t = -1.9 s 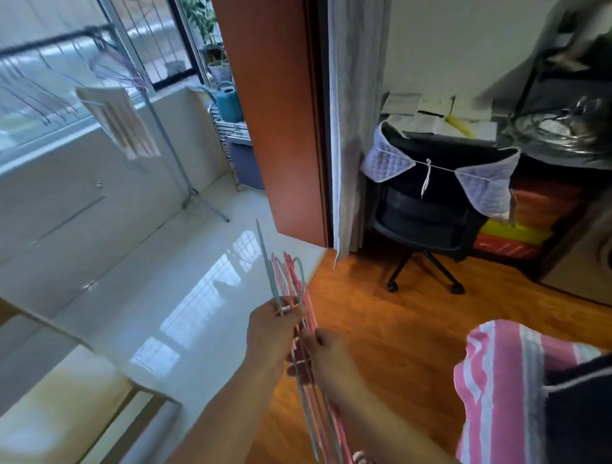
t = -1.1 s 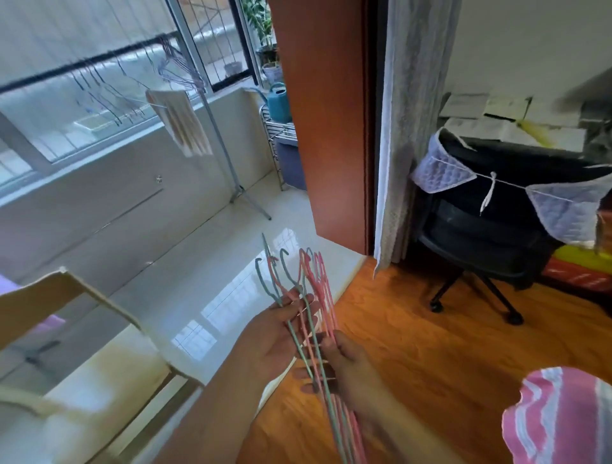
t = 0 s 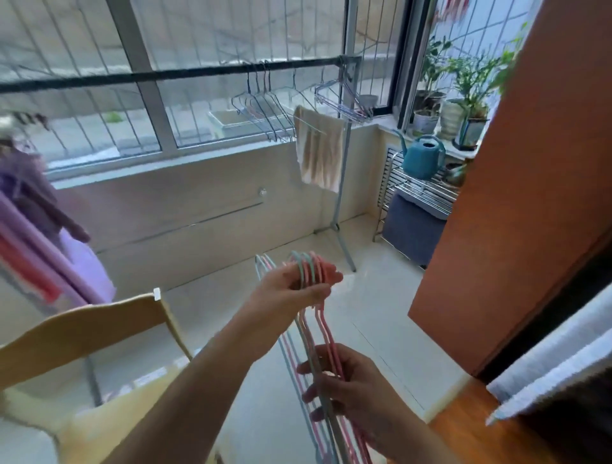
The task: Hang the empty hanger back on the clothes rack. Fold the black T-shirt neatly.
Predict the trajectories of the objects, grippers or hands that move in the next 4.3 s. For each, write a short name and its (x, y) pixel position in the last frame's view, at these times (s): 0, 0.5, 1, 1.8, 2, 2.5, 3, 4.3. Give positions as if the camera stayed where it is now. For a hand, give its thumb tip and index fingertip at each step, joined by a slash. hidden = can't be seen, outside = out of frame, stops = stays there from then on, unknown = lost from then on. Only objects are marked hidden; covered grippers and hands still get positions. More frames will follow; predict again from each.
bunch of pink and teal hangers: (316, 359) (258, 198) (221, 122) (209, 119) (210, 120) (209, 106) hidden hidden
left hand: (321, 292)/(327, 272) (246, 162)/(250, 150) (193, 72)/(194, 70) (175, 70)/(184, 59) (172, 69)/(178, 68) (180, 111)/(180, 106) (150, 340)/(149, 339) unknown
right hand: (313, 380)/(307, 363) (251, 193)/(249, 195) (202, 99)/(200, 102) (218, 98)/(215, 103) (220, 98)/(217, 104) (205, 100)/(200, 97) (166, 264)/(154, 272) unknown

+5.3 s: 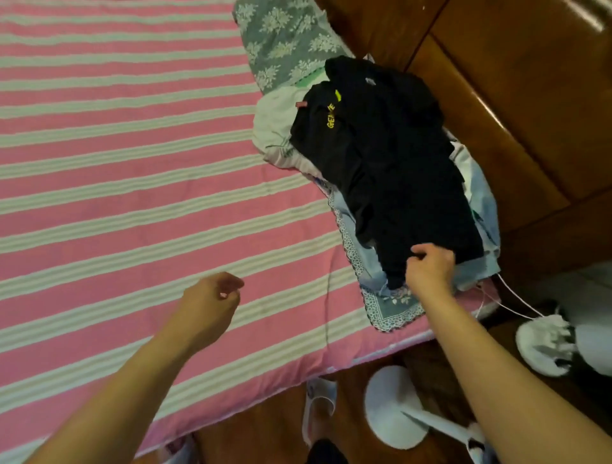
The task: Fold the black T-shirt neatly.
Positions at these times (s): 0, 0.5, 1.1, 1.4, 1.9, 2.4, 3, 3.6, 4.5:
black T-shirt with small chest logo: (406, 167) (415, 178) (362, 287) (251, 342) (234, 337) (236, 332) (243, 346) (211, 373) (141, 91)
left hand: (236, 285)/(245, 279) (269, 272)/(277, 265) (269, 435)/(241, 393) (132, 463)/(128, 448) (96, 431)/(100, 425) (87, 439)/(99, 429) outside/(95, 449) outside unknown
right hand: (414, 260)/(408, 253) (435, 244)/(439, 239) (250, 436)/(238, 448) (304, 395)/(296, 389) (266, 324)/(243, 294) (260, 303)/(259, 291) (315, 353)/(326, 333) (290, 397)/(292, 373) (410, 120)/(386, 66)

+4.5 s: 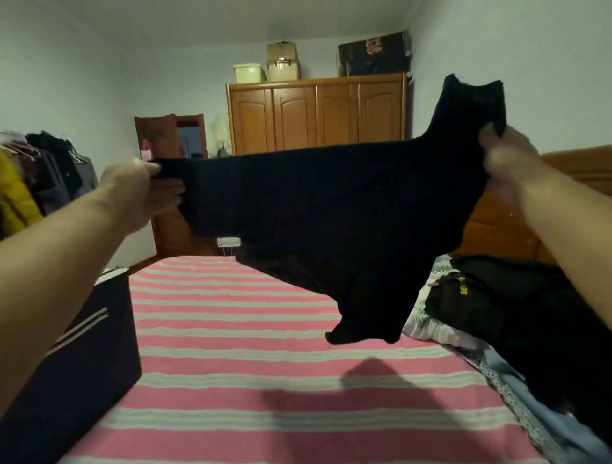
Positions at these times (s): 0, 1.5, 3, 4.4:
black T-shirt with small chest logo: (344, 215) outside outside outside
left hand: (152, 170)/(165, 171) outside outside outside
right hand: (483, 124)/(470, 128) outside outside outside

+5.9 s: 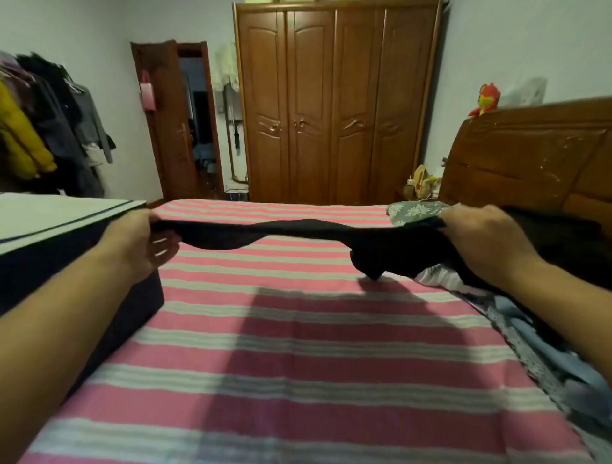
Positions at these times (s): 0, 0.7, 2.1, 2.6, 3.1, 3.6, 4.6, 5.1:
black T-shirt with small chest logo: (320, 232) (309, 404) (325, 438) (320, 359) (322, 359) (319, 359) (318, 412) (314, 414)
left hand: (157, 227)/(169, 229) outside outside/(122, 461) (187, 341)/(194, 339) (160, 397)/(156, 422) (166, 391)/(168, 400) (193, 400)/(184, 407) (312, 401)/(299, 380)
right hand: (449, 228)/(452, 234) (451, 456)/outside outside (431, 302)/(423, 299) (483, 411)/(487, 408) (493, 399)/(501, 401) (424, 396)/(400, 375) (382, 352)/(392, 348)

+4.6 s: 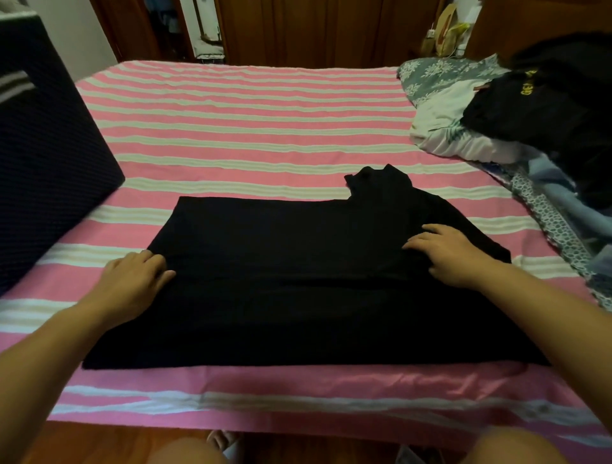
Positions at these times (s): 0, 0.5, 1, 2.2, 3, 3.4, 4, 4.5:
black T-shirt with small chest logo: (311, 282) (306, 283) (345, 282) (328, 279) (333, 285) (313, 276) (339, 241) (335, 240)
left hand: (168, 274)/(158, 281) (304, 272)/(289, 252) (367, 246)/(359, 244) (360, 280)/(376, 262) (424, 301)/(418, 282) (411, 287)/(410, 263) (356, 177)/(347, 187) (346, 184)/(341, 177)
right hand: (429, 265)/(405, 245) (386, 223)/(397, 218) (428, 230)/(424, 228) (494, 276)/(473, 265) (464, 287)/(470, 258) (425, 249)/(433, 247) (393, 174)/(398, 180) (386, 173)/(384, 168)

